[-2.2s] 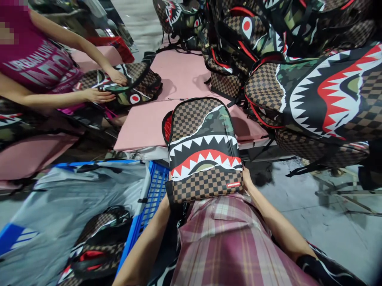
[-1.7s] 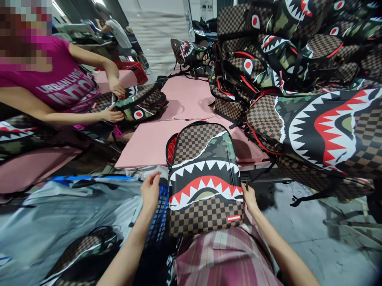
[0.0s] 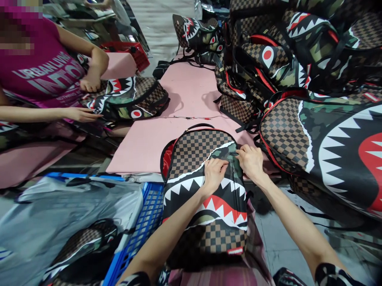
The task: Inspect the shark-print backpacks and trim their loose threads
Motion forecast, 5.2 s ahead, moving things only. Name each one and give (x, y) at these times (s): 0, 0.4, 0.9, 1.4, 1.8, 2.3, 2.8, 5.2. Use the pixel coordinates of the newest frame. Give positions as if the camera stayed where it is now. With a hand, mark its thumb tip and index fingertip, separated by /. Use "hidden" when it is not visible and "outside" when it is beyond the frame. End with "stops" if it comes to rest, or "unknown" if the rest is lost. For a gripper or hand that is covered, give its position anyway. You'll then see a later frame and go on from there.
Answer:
checkered shark-print backpack: (204, 195) (205, 196) (207, 196) (205, 198) (205, 196) (206, 197) (200, 201) (198, 192)
small black thread snips: (238, 153) (253, 157) hidden hidden hidden (252, 155) stops
left hand: (226, 165)/(228, 165) (231, 173)/(233, 167) (231, 175)/(232, 170) (235, 183)/(235, 177) (235, 184)/(236, 171) (235, 176)/(233, 175) (238, 235)/(233, 234) (230, 188)/(229, 171)
right hand: (237, 155)/(236, 152) (250, 156)/(250, 153) (235, 162)/(236, 155) unknown

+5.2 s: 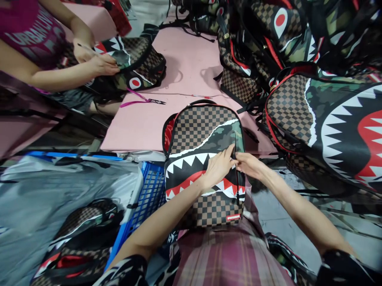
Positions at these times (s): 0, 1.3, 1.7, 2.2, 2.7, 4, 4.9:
checkered shark-print backpack: (204, 165) (206, 159) (206, 160) (208, 166) (210, 171) (198, 200) (197, 203)
small black thread snips: (252, 136) (253, 135) (256, 142) (251, 144) (255, 145) (214, 157) (214, 168)
left hand: (235, 162)/(234, 147) (233, 138)/(235, 125) (196, 166)/(202, 159) (174, 141)/(173, 148) (178, 149)/(176, 156) (196, 156)/(186, 167) (199, 155)/(184, 169)
right hand: (238, 157)/(233, 154) (251, 140)/(251, 135) (252, 143)/(251, 143) (243, 144)/(243, 145) (246, 148)/(252, 150) (194, 168)/(199, 169) (202, 171)/(205, 167)

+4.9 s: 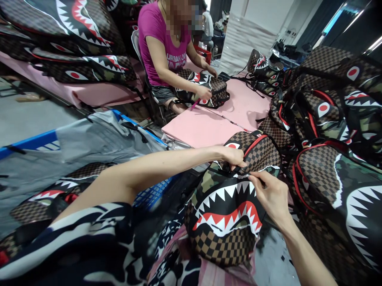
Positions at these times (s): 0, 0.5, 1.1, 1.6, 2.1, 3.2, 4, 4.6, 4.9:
checkered shark-print backpack: (232, 200) (235, 197) (219, 181) (220, 182) (232, 174) (234, 178) (230, 187) (235, 187) (234, 186)
small black thread snips: (258, 180) (269, 176) (267, 171) (263, 159) (287, 150) (256, 228) (249, 173) stops
left hand: (245, 167)/(236, 170) (241, 166)/(228, 167) (195, 149)/(200, 152) (194, 150)/(200, 153) (218, 121)/(221, 122) unknown
right hand: (250, 177)/(249, 176) (261, 175)/(261, 171) (265, 168)/(258, 164) (261, 160)/(256, 157) (273, 148)/(271, 149) (255, 227)/(248, 230) (248, 173)/(249, 173) stops

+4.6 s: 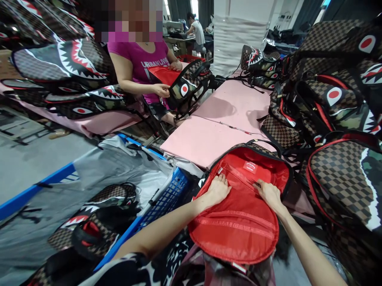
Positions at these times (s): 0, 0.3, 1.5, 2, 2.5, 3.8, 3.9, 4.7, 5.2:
checkered shark-print backpack: (240, 203) (239, 202) (240, 211) (257, 230) (253, 221) (256, 207) (256, 207) (261, 219) (242, 217)
small black thread snips: (257, 185) (256, 185) hidden (287, 224) hidden (293, 197) (292, 201) (306, 207) outside
left hand: (230, 187)/(226, 181) (228, 184)/(227, 173) unknown
right hand: (255, 185)/(257, 184) (254, 185)/(256, 185) (285, 214)/(277, 216) (271, 219)/(275, 194) (278, 233)/(266, 215) (286, 196)/(289, 186) (285, 199)/(288, 188) (299, 203)/(300, 193) (280, 283)/(271, 278)

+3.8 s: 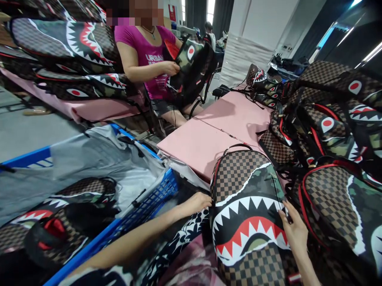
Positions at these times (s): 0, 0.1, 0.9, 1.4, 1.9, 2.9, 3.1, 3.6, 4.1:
checkered shark-print backpack: (251, 221) (250, 221) (257, 234) (243, 231) (240, 228) (251, 227) (251, 222) (255, 211) (248, 209)
small black thread snips: (287, 214) (286, 218) (299, 226) outside outside outside outside hidden hidden
right hand: (281, 212)/(284, 203) (280, 215)/(283, 205) (293, 220)/(294, 210) outside (272, 261)/(258, 253) outside outside outside outside

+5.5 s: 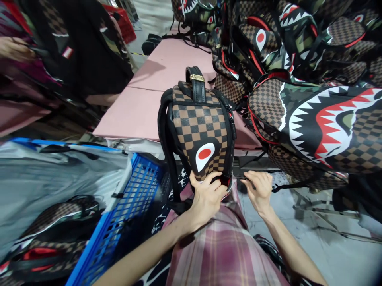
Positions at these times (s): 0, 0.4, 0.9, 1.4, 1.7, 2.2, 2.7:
checkered shark-print backpack: (199, 139) (196, 141) (195, 142) (193, 143) (191, 144) (190, 144) (187, 142)
small black thread snips: (241, 178) (236, 175) (238, 174) (236, 173) (234, 173) stops
right hand: (243, 179)/(244, 175) (239, 176)/(237, 172) (240, 174)/(238, 171) (238, 175)/(235, 171) stops

